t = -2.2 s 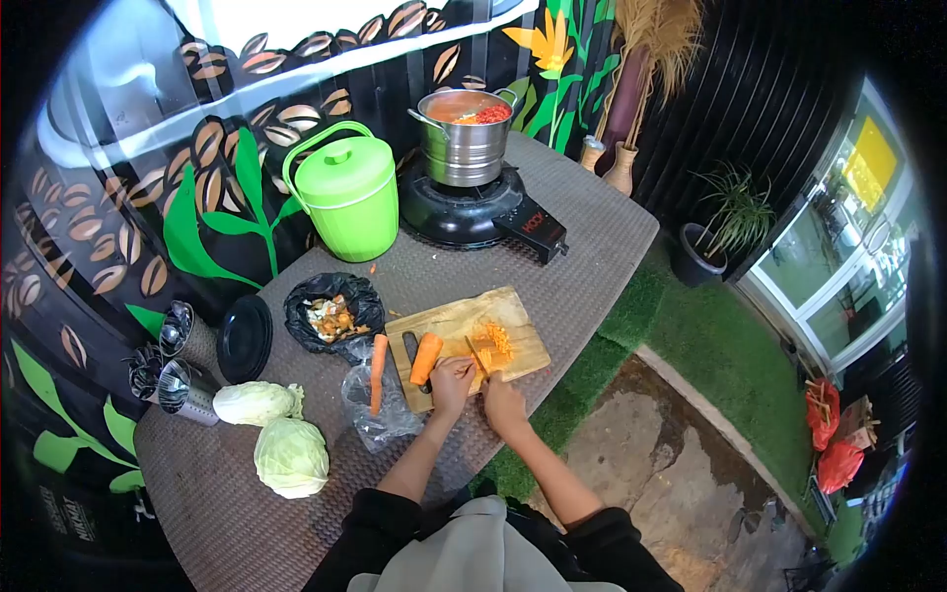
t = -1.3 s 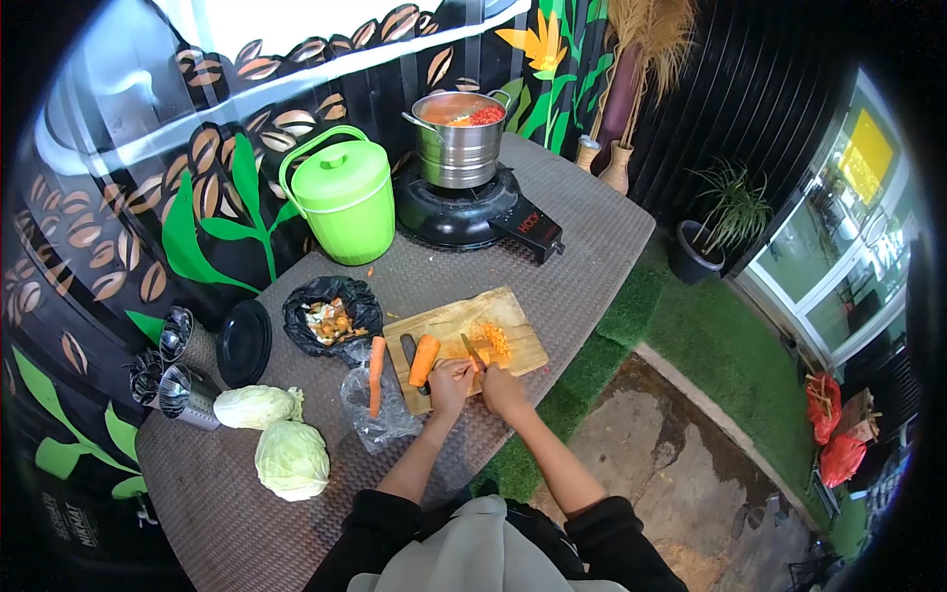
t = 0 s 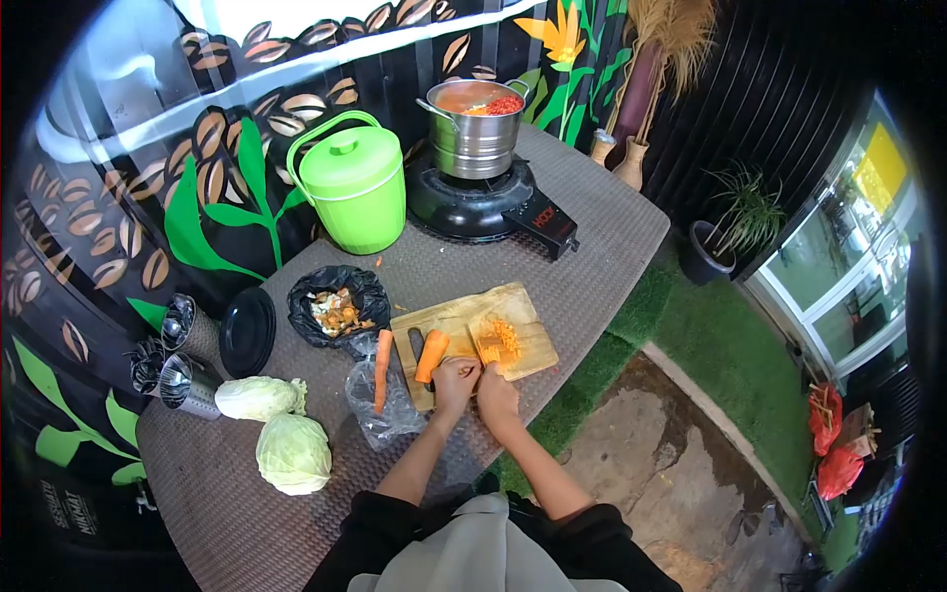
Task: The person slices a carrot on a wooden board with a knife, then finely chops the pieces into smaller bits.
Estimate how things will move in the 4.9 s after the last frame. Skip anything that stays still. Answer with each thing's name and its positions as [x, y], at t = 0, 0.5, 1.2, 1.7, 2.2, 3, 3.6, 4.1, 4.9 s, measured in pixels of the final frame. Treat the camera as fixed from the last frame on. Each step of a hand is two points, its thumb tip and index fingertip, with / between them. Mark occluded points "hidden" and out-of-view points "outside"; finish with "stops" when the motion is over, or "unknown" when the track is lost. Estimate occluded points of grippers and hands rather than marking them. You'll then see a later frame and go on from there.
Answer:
black-handled kitchen knife: [479, 357] [481, 360] [505, 365] [503, 365] [514, 367] [539, 361] [535, 365] [530, 368] [522, 371]
left hand: [478, 366]/[475, 362] [478, 367]/[475, 363] [481, 366]/[478, 360] [515, 364]/[480, 332] [497, 352]/[475, 330] [475, 361]/[501, 345] [483, 367]/[506, 351] [486, 368]/[497, 349] [478, 369]/[473, 345]
right hand: [487, 379]/[493, 380] [485, 381]/[498, 382] [505, 378]/[517, 375] [516, 384]/[527, 371] [529, 384]/[539, 372] [552, 384]/[562, 375] [548, 386]/[559, 383] [544, 389]/[555, 385] [536, 393]/[546, 386]

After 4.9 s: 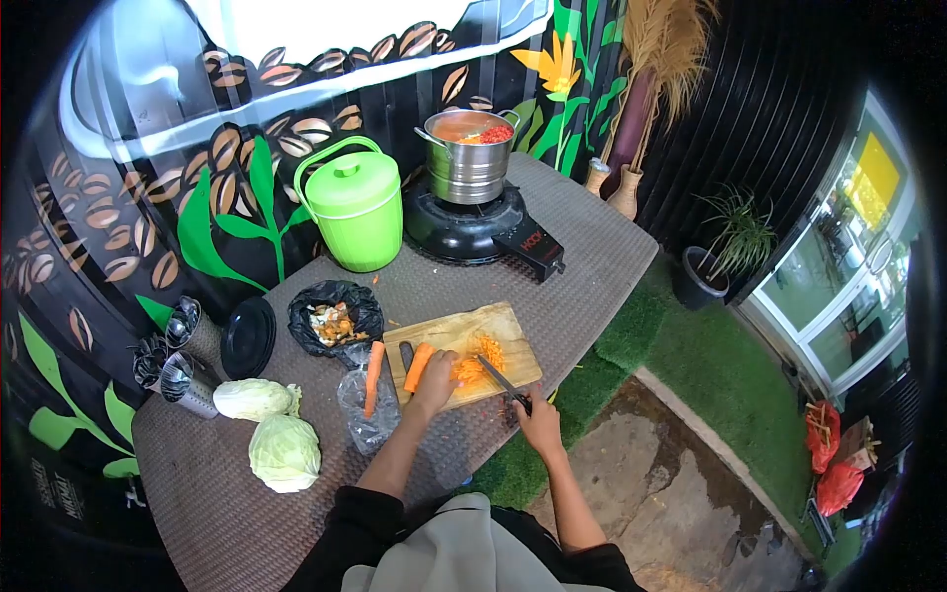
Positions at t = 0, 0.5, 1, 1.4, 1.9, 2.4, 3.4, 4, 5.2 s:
black-handled kitchen knife: [505, 382] [506, 383] [505, 382] [507, 382] [504, 381] [498, 378] [493, 373] [492, 375] [484, 370]
left hand: [463, 380]/[460, 357] [455, 373]/[455, 368] [454, 369]/[456, 368] [466, 359]/[469, 356] [460, 374]/[461, 356] [460, 375]/[461, 365] [474, 380]/[471, 362] [470, 372]/[467, 365] [473, 380]/[471, 371]
right hand: [517, 403]/[528, 397] [517, 404]/[527, 400] [517, 404]/[527, 399] [520, 403]/[530, 401] [516, 399]/[526, 397] [508, 391]/[520, 392] [502, 394]/[510, 392] [500, 395]/[508, 396] [491, 387]/[501, 394]

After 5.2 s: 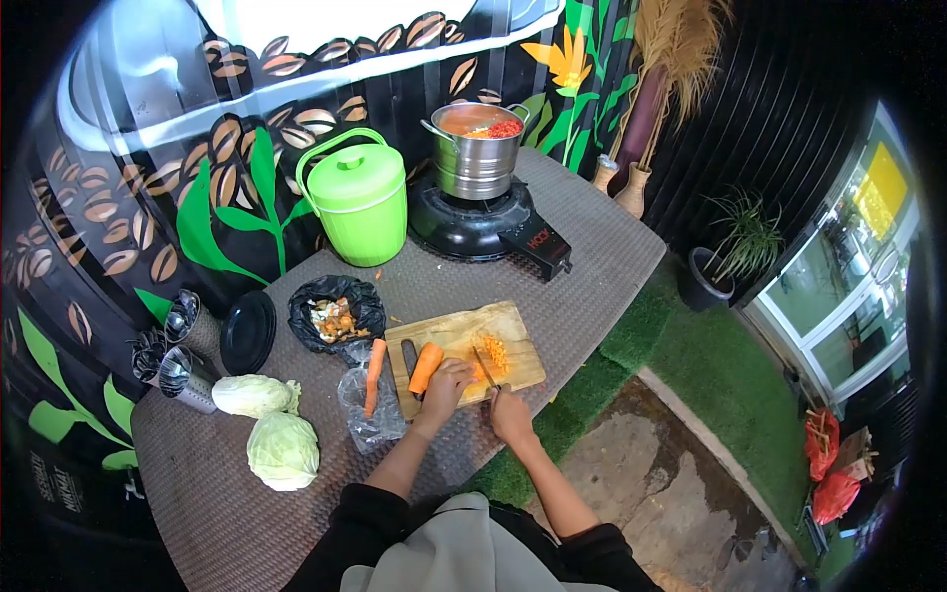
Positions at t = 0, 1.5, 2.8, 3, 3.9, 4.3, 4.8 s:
black-handled kitchen knife: [487, 371] [477, 368] [475, 367] [474, 358] [470, 357] stops
right hand: [494, 390]/[504, 397] [482, 384]/[492, 394] [476, 386]/[491, 392] [475, 377]/[488, 382] [476, 370]/[485, 382] [473, 386]/[486, 389] [475, 384]/[487, 390]

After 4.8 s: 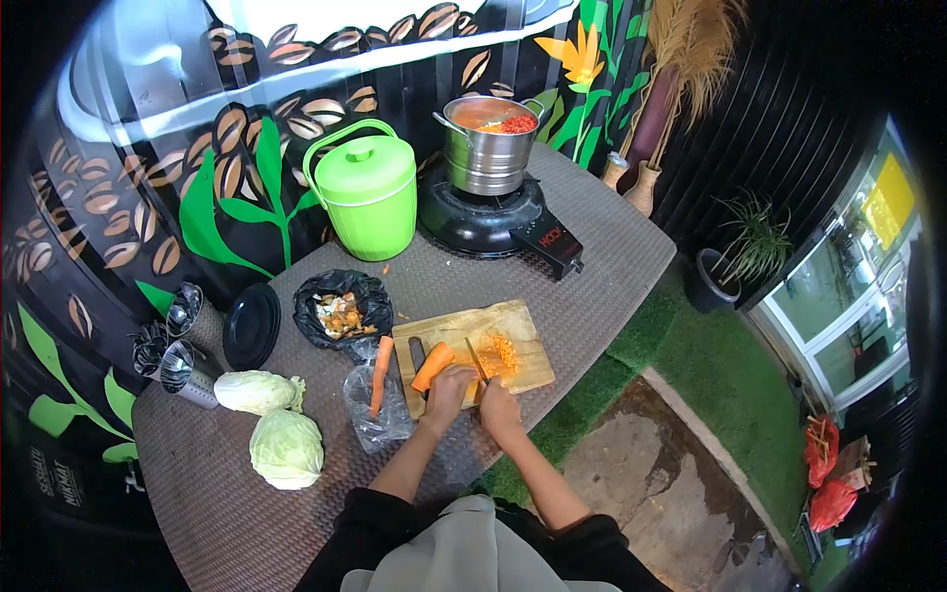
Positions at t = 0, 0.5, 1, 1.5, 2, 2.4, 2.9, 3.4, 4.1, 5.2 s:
black-handled kitchen knife: [478, 364] [477, 366] [477, 362] [479, 364] [479, 366] [476, 362] [477, 364] [485, 358] [482, 384] [495, 370]
left hand: [470, 378]/[474, 374] [468, 380]/[473, 377] [468, 380]/[473, 376] [467, 380]/[472, 377] [470, 379]/[470, 375] [470, 379]/[469, 376] [470, 378]/[470, 374] [470, 379]/[472, 372] [464, 376]/[468, 360] [444, 374]/[427, 356]
right hand: [484, 385]/[495, 391] [484, 383]/[495, 391] [483, 377]/[494, 381] [481, 385]/[494, 386] [479, 387]/[492, 391] [478, 380]/[491, 383] [478, 383]/[492, 385] [492, 375]/[499, 385] [487, 398]/[490, 411] [501, 386]/[511, 394]

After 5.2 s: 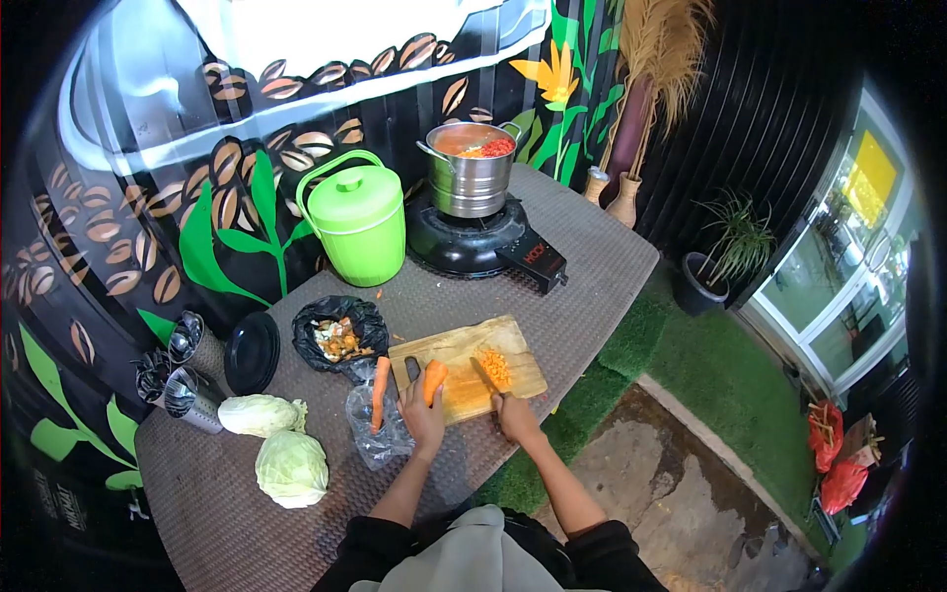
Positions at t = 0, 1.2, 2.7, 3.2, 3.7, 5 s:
black-handled kitchen knife: [488, 382] [492, 380] [507, 384] [520, 389] [510, 394] [528, 388]
thick peeled carrot chunk: [434, 379] [457, 375] [432, 379] stops
left hand: [440, 388]/[423, 372] [460, 389]/[454, 368] [508, 383]/[491, 350] [501, 356]/[495, 352] [490, 364]/[489, 358] [494, 356]/[492, 352]
right hand: [495, 396]/[505, 404] [498, 400]/[508, 400] [520, 393]/[512, 406] [532, 395]/[524, 409] [515, 405]/[526, 404] [535, 411]/[546, 407]

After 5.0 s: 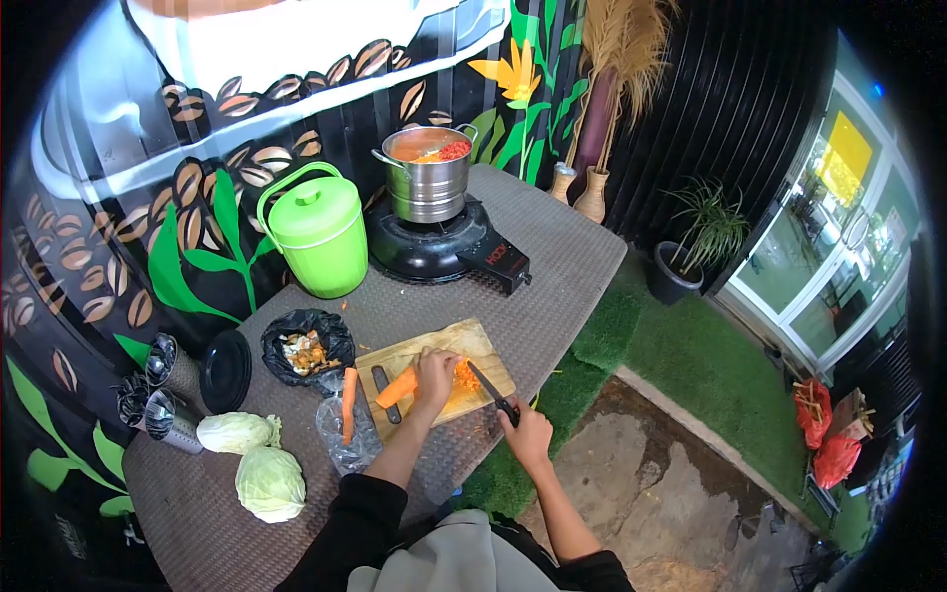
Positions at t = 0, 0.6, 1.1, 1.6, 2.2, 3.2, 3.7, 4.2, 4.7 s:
black-handled kitchen knife: [493, 391] [472, 387] [451, 395] [461, 391] [458, 379] [449, 374] [444, 373] [451, 401] [451, 394]
thick peeled carrot chunk: [398, 388] [390, 394] [411, 387] [419, 394] [435, 386] [433, 387] [432, 385] [433, 384] [416, 382]
left hand: [458, 361]/[456, 357] [435, 381]/[429, 359] [413, 400]/[407, 377] [422, 404]/[413, 382] [437, 393]/[435, 371] [434, 395]/[437, 373] [434, 394]/[437, 372] [435, 393]/[436, 371] [415, 390]/[410, 369]
right hand: [502, 414]/[513, 409] [485, 405]/[478, 418] [464, 408]/[461, 422] [470, 411]/[476, 416] [467, 403]/[477, 400] [469, 394]/[466, 398] [455, 401]/[458, 402] [452, 415]/[462, 413] [460, 418]/[465, 417]

